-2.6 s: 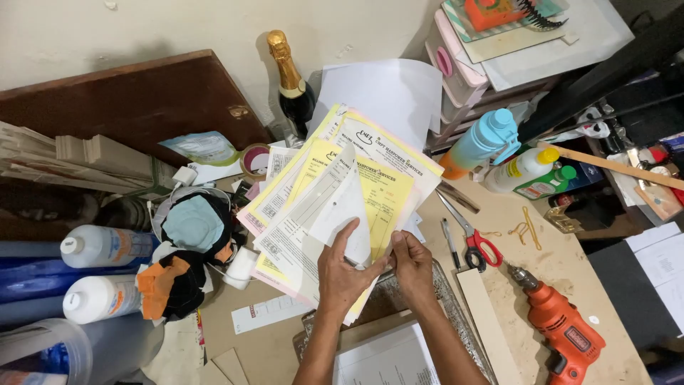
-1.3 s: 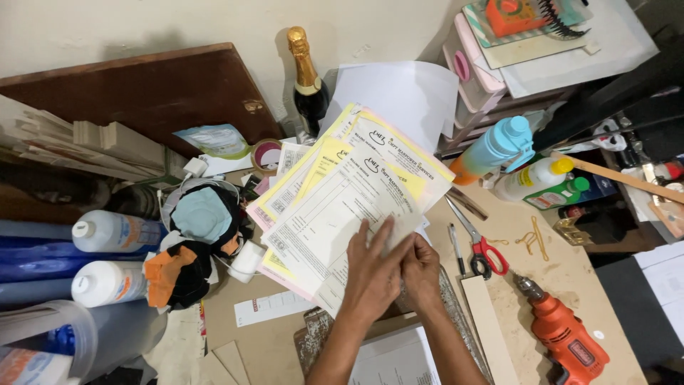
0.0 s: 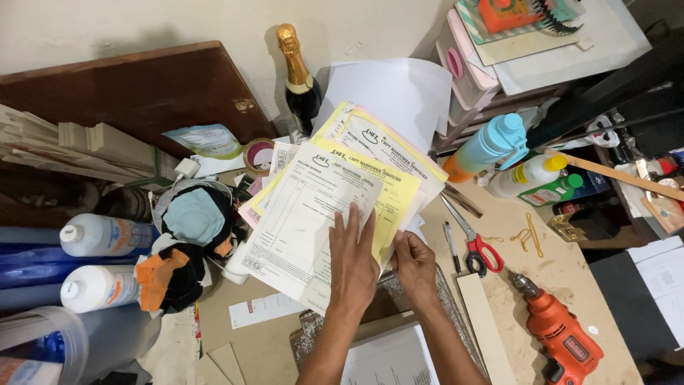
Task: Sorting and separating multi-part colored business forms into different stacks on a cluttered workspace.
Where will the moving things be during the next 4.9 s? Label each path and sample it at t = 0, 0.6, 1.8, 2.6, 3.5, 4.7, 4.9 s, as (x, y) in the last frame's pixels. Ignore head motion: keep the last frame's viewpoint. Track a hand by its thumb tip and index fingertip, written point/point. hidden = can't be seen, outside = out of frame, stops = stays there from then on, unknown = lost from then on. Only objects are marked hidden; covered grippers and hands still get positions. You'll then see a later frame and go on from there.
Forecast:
bunch of white, yellow and pink forms: (324, 221) (324, 221) (329, 225) (328, 228) (340, 226) stops
left hand: (360, 252)/(374, 213) (405, 237)/(364, 208) (351, 237)/(344, 209) (367, 236)/(359, 213) (381, 281)/(362, 240) (378, 274)/(367, 235) (375, 274)/(369, 241)

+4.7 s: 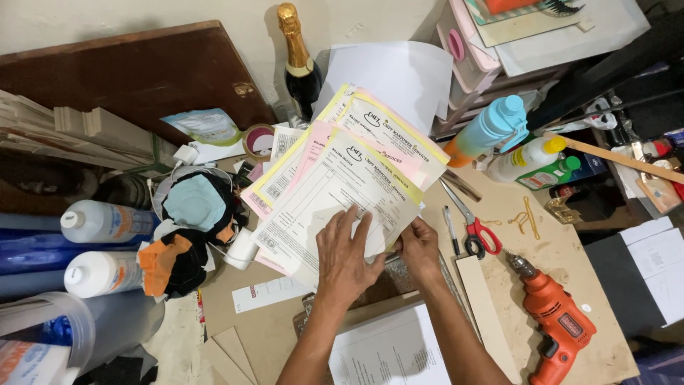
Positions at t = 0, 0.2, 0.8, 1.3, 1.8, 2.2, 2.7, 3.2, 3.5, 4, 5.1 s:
bunch of white, yellow and pink forms: (337, 210) (338, 208) (341, 210) (340, 209) (342, 212) (328, 210) (332, 212) (325, 213) (314, 209) (249, 191) (269, 189)
left hand: (380, 256)/(369, 218) (377, 256)/(371, 224) (372, 247)/(374, 228) (355, 241)/(368, 220) (391, 249)/(391, 239) (348, 221)/(351, 214) (387, 237)/(379, 224) (372, 229)/(372, 222) (332, 233)/(328, 223) (271, 257)/(273, 231) (265, 251)/(277, 237)

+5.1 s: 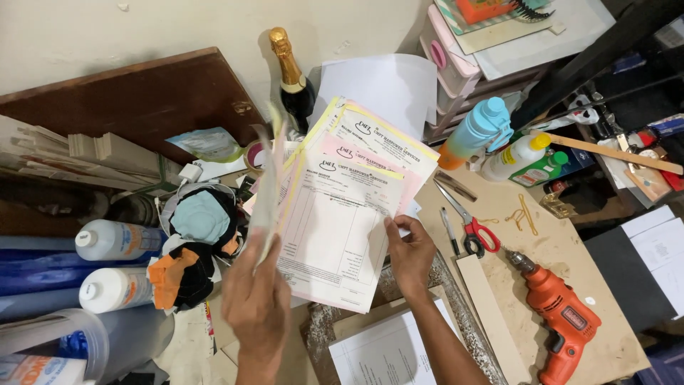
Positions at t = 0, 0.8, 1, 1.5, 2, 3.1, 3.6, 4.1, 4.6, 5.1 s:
bunch of white, yellow and pink forms: (267, 198) (298, 233) (295, 234) (314, 215) (321, 221) (314, 231) (312, 234) (303, 232) (296, 236) (303, 235)
left hand: (267, 256)/(276, 242) (352, 276)/(329, 231) (332, 257)/(329, 242) (317, 259)/(308, 236) (313, 245)/(304, 228) (328, 238)/(331, 238) (322, 240)/(328, 244) (324, 241)/(328, 245) (327, 241)/(332, 264) (325, 245)/(328, 242)
right hand: (388, 220)/(390, 221) (344, 237)/(342, 230) (359, 233)/(355, 222) (369, 236)/(361, 247) (382, 230)/(379, 230) (374, 248)/(374, 245) (384, 248)/(381, 245) (348, 262)/(353, 254) (331, 290)/(323, 259) (390, 233)/(390, 244)

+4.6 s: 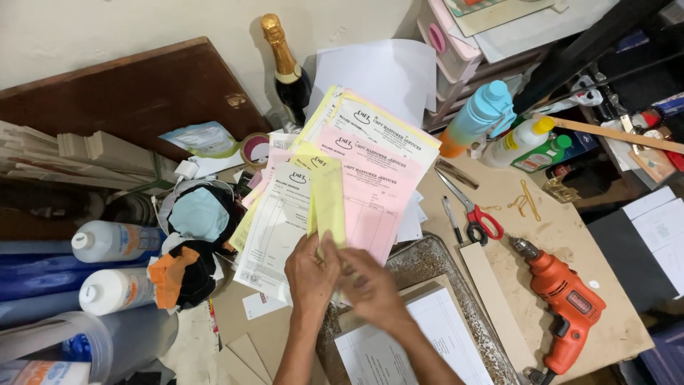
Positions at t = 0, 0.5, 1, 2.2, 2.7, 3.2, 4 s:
bunch of white, yellow and pink forms: (297, 230) (303, 228) (312, 226) (294, 221) (303, 211) (258, 223) (342, 217)
pink form sheet: (374, 171) (374, 171) (374, 171) (356, 204) (350, 204) (385, 210) hidden
left hand: (328, 234)/(335, 257) (327, 238)/(329, 235) (326, 237)/(329, 251) (301, 249)/(306, 257) (311, 244)/(311, 250) (265, 263)/(269, 275) (383, 235)/(376, 196)
right hand: (334, 283)/(325, 252) (392, 223)/(392, 235) (392, 229)/(391, 226) (390, 218)/(394, 227) (373, 239)/(368, 231) (433, 225)/(434, 222) (411, 232)/(410, 225)

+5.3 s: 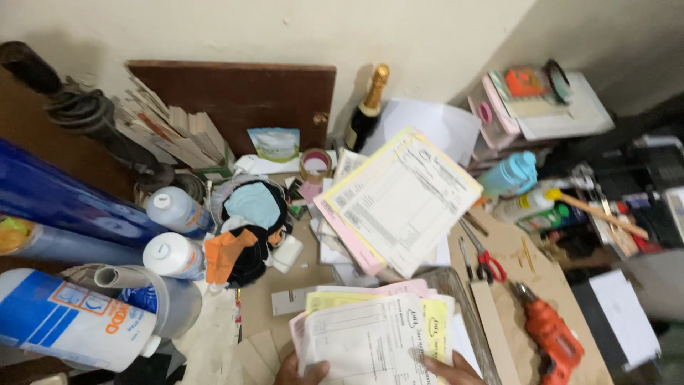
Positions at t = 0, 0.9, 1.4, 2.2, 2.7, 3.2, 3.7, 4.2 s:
bunch of white, yellow and pink forms: (374, 340) (430, 222) (454, 215) (459, 213) (395, 244) (421, 212) (400, 210) (424, 199)
left hand: (327, 364)/(322, 358) (386, 227)/(365, 195) (406, 217)/(385, 193) (384, 227)/(382, 223) (366, 261)/(348, 269) (372, 228)/(364, 221) (357, 214)/(341, 211) (437, 246)/(437, 208)
right hand: (425, 358)/(420, 345) (461, 229)/(472, 208) (460, 221)/(478, 203) (507, 243)/(510, 238) (435, 250)/(429, 261) (468, 215)/(471, 207) (456, 231)/(456, 232) (449, 216)/(441, 219)

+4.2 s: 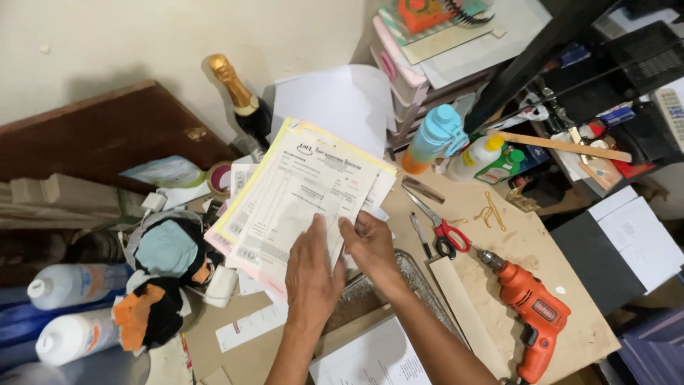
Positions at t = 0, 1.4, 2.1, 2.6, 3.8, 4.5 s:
left hand: (337, 257)/(317, 218) (345, 257)/(324, 234) (346, 258)/(328, 235) (350, 259)/(339, 244) (307, 248)/(308, 249) (320, 249)/(319, 247)
right hand: (342, 219)/(333, 225) (350, 220)/(354, 219) (370, 230)/(365, 224) (365, 234)/(360, 232) (367, 236)/(357, 241) (347, 235)/(342, 225)

